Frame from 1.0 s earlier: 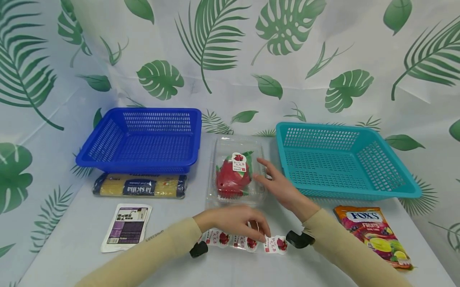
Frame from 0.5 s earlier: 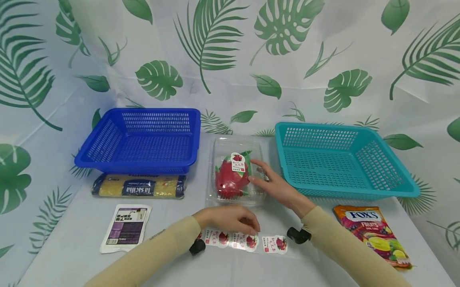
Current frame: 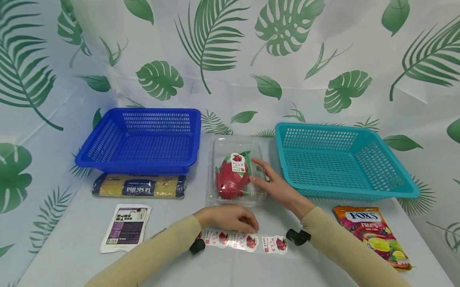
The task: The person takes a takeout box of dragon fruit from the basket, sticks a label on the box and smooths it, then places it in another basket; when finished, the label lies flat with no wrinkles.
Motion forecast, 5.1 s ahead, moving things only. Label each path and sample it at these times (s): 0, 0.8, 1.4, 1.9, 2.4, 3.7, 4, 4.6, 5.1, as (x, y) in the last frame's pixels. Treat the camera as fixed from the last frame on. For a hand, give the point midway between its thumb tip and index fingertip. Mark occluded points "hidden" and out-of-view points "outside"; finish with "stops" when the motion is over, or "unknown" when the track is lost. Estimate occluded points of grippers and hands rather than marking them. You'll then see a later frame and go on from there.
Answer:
clear plastic takeout box of dragon fruit: (235, 171) (231, 163) (223, 145) (241, 141) (274, 139) (343, 151) (342, 154) (337, 157) (337, 160)
left hand: (262, 231) (271, 218) unknown
right hand: (259, 168) (258, 159) (257, 145) (275, 140) (307, 136) (375, 143) (370, 144) (361, 146) (359, 153)

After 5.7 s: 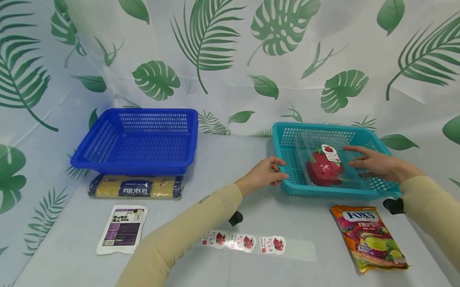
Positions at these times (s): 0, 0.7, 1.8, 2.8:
left hand: (295, 170) (295, 170) (291, 170) (259, 144)
right hand: (353, 156) (352, 157) (352, 159) (359, 133)

